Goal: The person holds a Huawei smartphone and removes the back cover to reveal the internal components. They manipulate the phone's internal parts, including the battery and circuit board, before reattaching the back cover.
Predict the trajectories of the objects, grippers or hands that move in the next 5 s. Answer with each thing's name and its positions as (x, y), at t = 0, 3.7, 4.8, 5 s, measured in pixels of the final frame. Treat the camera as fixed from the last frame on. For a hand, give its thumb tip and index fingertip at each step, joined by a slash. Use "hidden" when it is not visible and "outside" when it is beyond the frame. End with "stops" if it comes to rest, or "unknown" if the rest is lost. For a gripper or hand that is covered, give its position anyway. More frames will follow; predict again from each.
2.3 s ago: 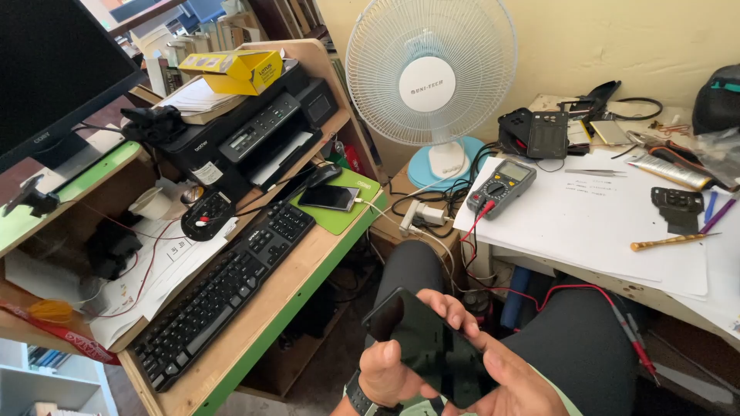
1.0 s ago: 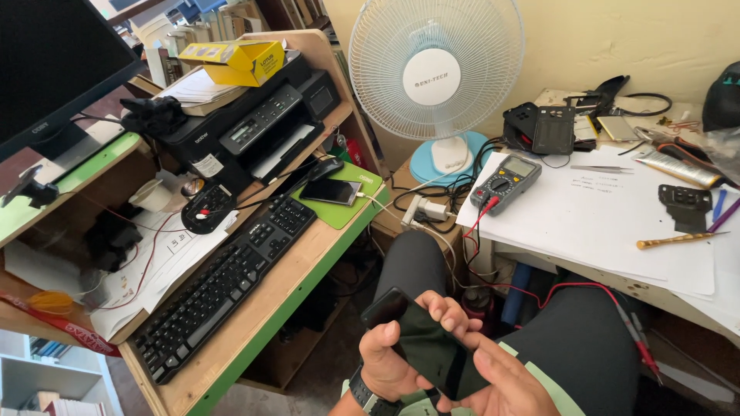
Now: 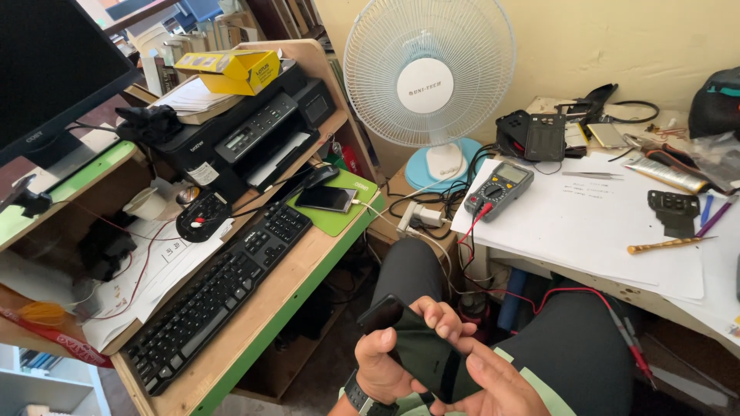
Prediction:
black Huawei smartphone: (420, 349) (402, 349) (412, 347) (411, 346)
left hand: (394, 332)/(429, 324) (380, 331)/(410, 318) stops

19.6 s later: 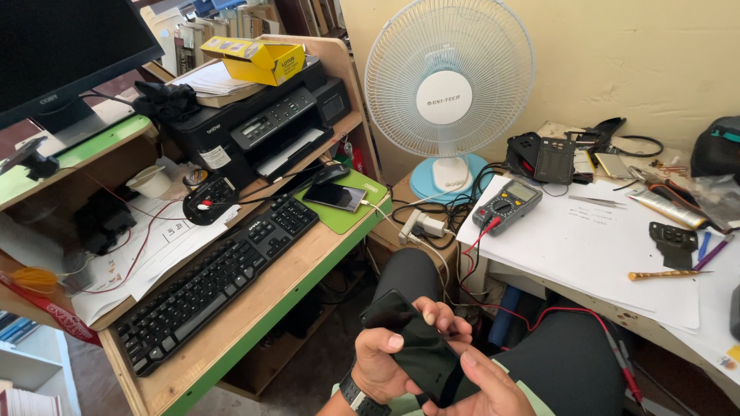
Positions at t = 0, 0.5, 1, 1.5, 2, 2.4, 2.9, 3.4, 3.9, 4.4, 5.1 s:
black Huawei smartphone: (417, 349) (428, 343) (424, 345) (422, 345) (423, 345) (423, 345) (418, 355) (418, 355) (417, 356) (415, 356) (422, 368)
left hand: (402, 341)/(426, 323) (402, 332)/(444, 291) (410, 327)/(428, 310) (408, 329)/(424, 309) (409, 327)/(425, 308) (409, 331)/(425, 310) (405, 345)/(425, 322) (404, 344)/(425, 322) (403, 342)/(424, 322) (399, 344)/(421, 324) (406, 359)/(433, 338)
right hand: (465, 348)/(435, 340) (474, 342)/(438, 333) (468, 346)/(437, 334) (468, 345)/(434, 334) (470, 344)/(437, 333) (470, 344)/(437, 335) (463, 358)/(429, 353) (463, 360)/(429, 355) (463, 358)/(429, 351) (462, 369)/(439, 344) (466, 379)/(454, 360)

